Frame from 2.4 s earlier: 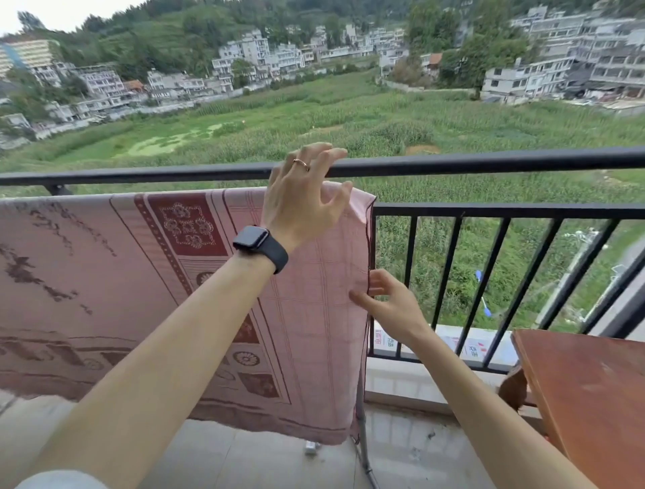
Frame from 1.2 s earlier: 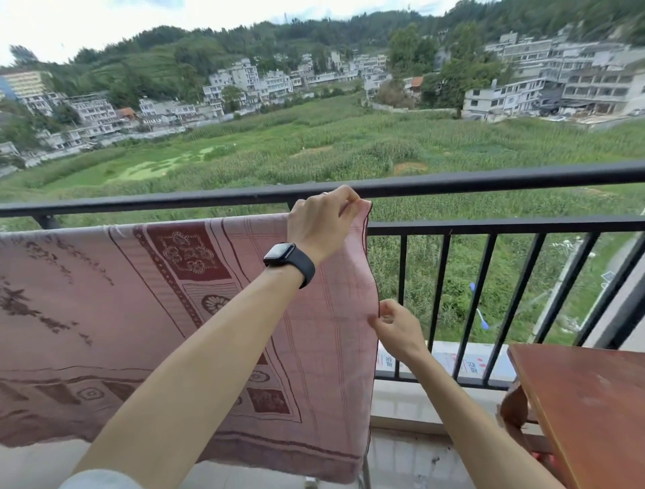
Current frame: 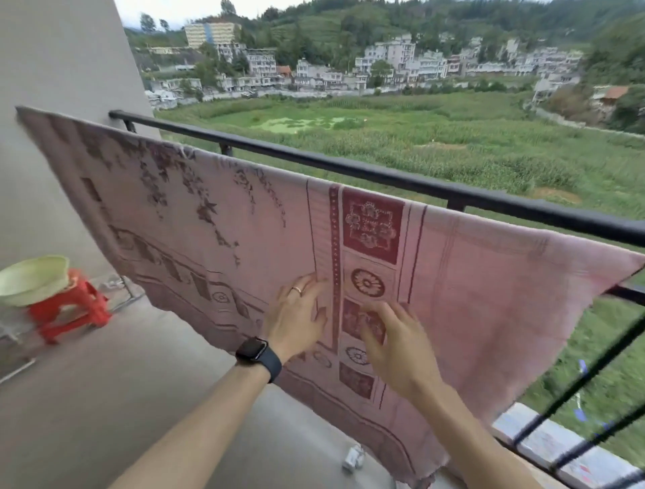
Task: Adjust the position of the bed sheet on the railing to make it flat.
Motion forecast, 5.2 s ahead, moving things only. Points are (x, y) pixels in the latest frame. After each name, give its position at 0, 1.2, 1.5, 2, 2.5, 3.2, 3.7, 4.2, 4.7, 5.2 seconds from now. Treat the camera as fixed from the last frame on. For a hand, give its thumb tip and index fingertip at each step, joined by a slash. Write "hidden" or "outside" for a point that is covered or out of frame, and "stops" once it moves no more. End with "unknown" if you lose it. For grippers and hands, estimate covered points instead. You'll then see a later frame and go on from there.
pink patterned bed sheet: (262, 262) (262, 262) (262, 262) (262, 262) (262, 262) (232, 220) (279, 240) (332, 276) (391, 317) (386, 332)
left hand: (322, 309)/(328, 280) outside outside (43, 172)/(51, 165) (122, 137)/(121, 134) (171, 137)/(176, 143) (209, 150)/(209, 151) (252, 170)/(250, 170) (291, 188)/(297, 191) (279, 181)/(290, 186)
right hand: (365, 323)/(362, 310) (71, 189)/(73, 189) (59, 174)/(58, 173) (89, 159)/(94, 160) (147, 122)/(159, 114) (196, 154)/(209, 148) (248, 162)/(259, 166) (285, 182)/(306, 188) (355, 212)/(375, 209) (351, 202)/(371, 193)

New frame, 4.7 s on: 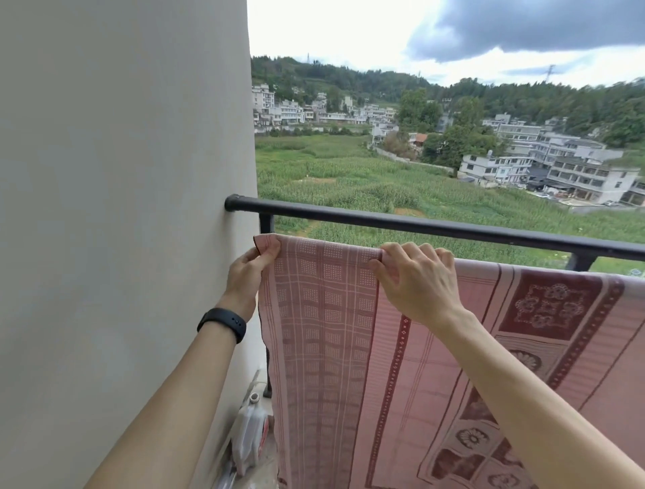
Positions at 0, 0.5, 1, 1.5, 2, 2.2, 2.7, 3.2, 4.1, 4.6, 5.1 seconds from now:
pink patterned bed sheet: (443, 373) (470, 397) (494, 429) (573, 472) outside outside outside outside (566, 371) stops
left hand: (279, 244)/(285, 248) (272, 239)/(281, 243) (286, 292)/(288, 293) (305, 296)/(304, 288) (374, 293)/(353, 289) (392, 299)/(366, 308) (380, 336)/(365, 317) (344, 283)/(338, 275) outside outside outside
right hand: (373, 263)/(385, 255) (386, 254)/(395, 241) (330, 252)/(346, 234) (383, 325)/(366, 263) (486, 342)/(491, 262) (510, 312)/(502, 249) (471, 329)/(462, 291) (640, 288)/(604, 302) outside unknown

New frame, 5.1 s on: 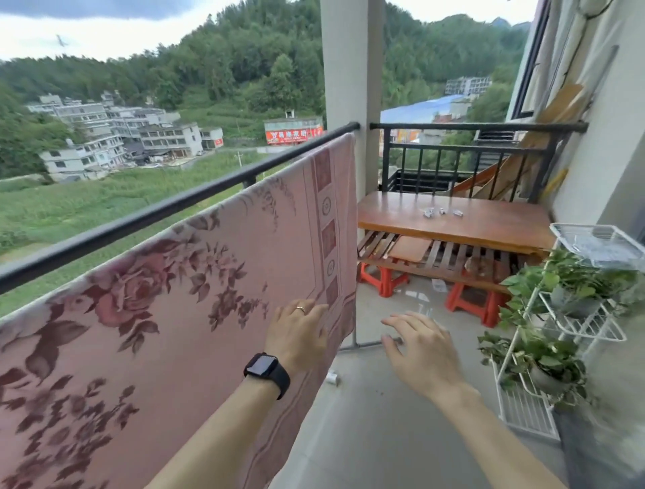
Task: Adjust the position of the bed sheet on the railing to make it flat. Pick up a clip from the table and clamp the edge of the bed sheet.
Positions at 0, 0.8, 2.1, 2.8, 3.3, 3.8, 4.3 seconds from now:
pink patterned bed sheet: (192, 323) (192, 323) (367, 172) (379, 167) (381, 166) (372, 160) (372, 160)
left hand: (324, 326)/(327, 303) (367, 158)/(365, 147) (360, 133)/(359, 133) (360, 131)/(359, 133) (360, 129)/(357, 129) (376, 150)/(372, 151) (411, 195)/(408, 197)
right hand: (386, 337)/(384, 322) (401, 189)/(398, 186) (361, 174)/(345, 173) (364, 159)/(352, 160) (357, 160)/(361, 160) (382, 164)/(378, 161) (436, 192)/(434, 192)

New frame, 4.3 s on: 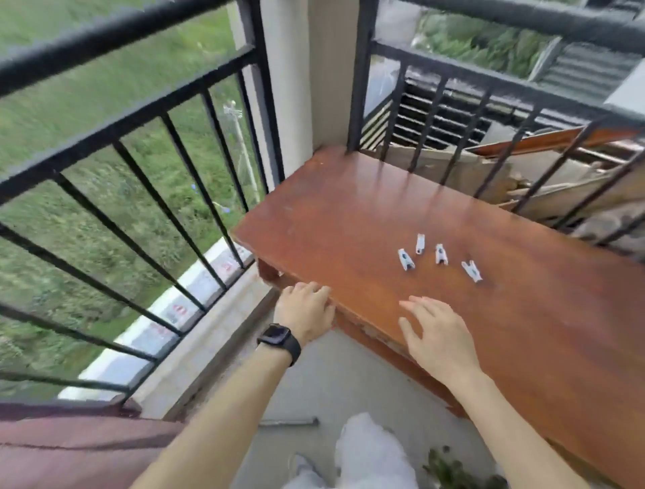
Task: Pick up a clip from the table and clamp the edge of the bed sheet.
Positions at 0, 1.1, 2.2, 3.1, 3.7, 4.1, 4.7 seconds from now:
white plastic clip: (405, 259) (400, 246) (82, 340) hidden hidden hidden (108, 416)
white plastic clip: (420, 244) (425, 243) (153, 309) outside outside outside outside
left hand: (331, 303)/(331, 294) (401, 250)/(402, 247) (122, 324)/(114, 316) outside outside unknown
right hand: (403, 320)/(402, 305) (422, 244)/(422, 245) (172, 322)/(159, 302) outside outside outside (129, 415)/(115, 417)

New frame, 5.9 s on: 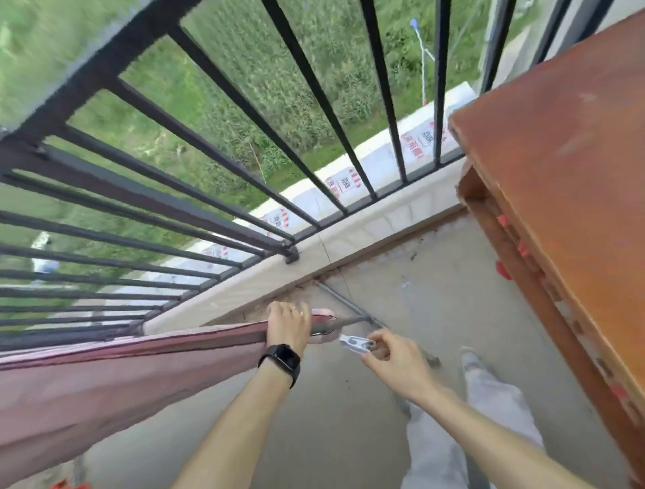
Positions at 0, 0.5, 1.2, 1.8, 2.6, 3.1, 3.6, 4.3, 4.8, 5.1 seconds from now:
pink patterned bed sheet: (111, 388) (171, 364) (172, 369) (184, 370) (217, 373) (215, 377) (219, 370) (98, 251) stops
white plastic clip: (357, 344) (346, 350) (329, 342) (340, 352) (358, 328) (351, 323) (344, 321) (345, 325) stops
left hand: (295, 318)/(299, 296) (315, 335)/(306, 334) (323, 326)/(326, 316) (329, 320)/(322, 323) (337, 316)/(334, 322) (327, 334)/(330, 334) (331, 329)/(332, 330) (370, 322)/(369, 318) (600, 337)/(573, 332) outside
right hand: (364, 357)/(365, 345) (350, 357)/(351, 347) (338, 347)/(334, 337) (345, 351)/(343, 345) (366, 336)/(365, 324) (365, 329)/(363, 323) (359, 324)/(355, 321) (421, 322)/(410, 304) outside outside

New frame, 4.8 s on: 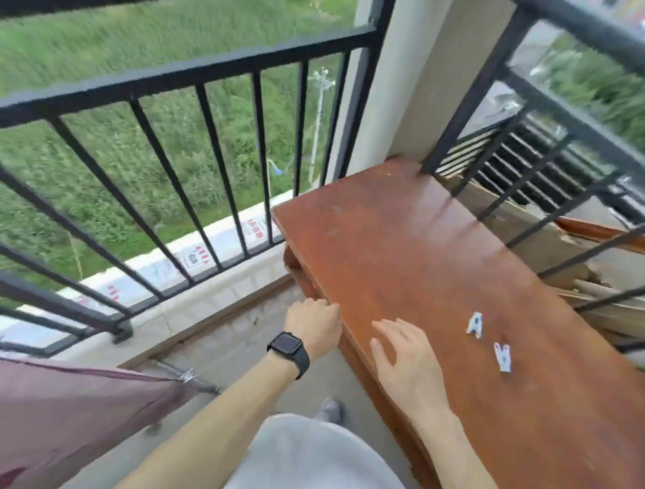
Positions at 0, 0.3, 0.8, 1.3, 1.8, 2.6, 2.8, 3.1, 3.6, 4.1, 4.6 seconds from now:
white plastic clip: (475, 324) (475, 324) (475, 324) (463, 329) (315, 325) outside hidden hidden hidden hidden hidden
white plastic clip: (503, 357) (503, 357) (503, 357) (505, 355) (390, 328) outside outside hidden hidden hidden hidden
left hand: (337, 314)/(330, 316) (422, 330)/(411, 332) (491, 331)/(474, 320) (469, 330)/(461, 324) (321, 333)/(316, 325) outside unknown
right hand: (377, 340)/(375, 326) (474, 381)/(469, 369) (519, 365)/(523, 355) (501, 353)/(504, 351) (389, 338)/(391, 323) outside outside unknown

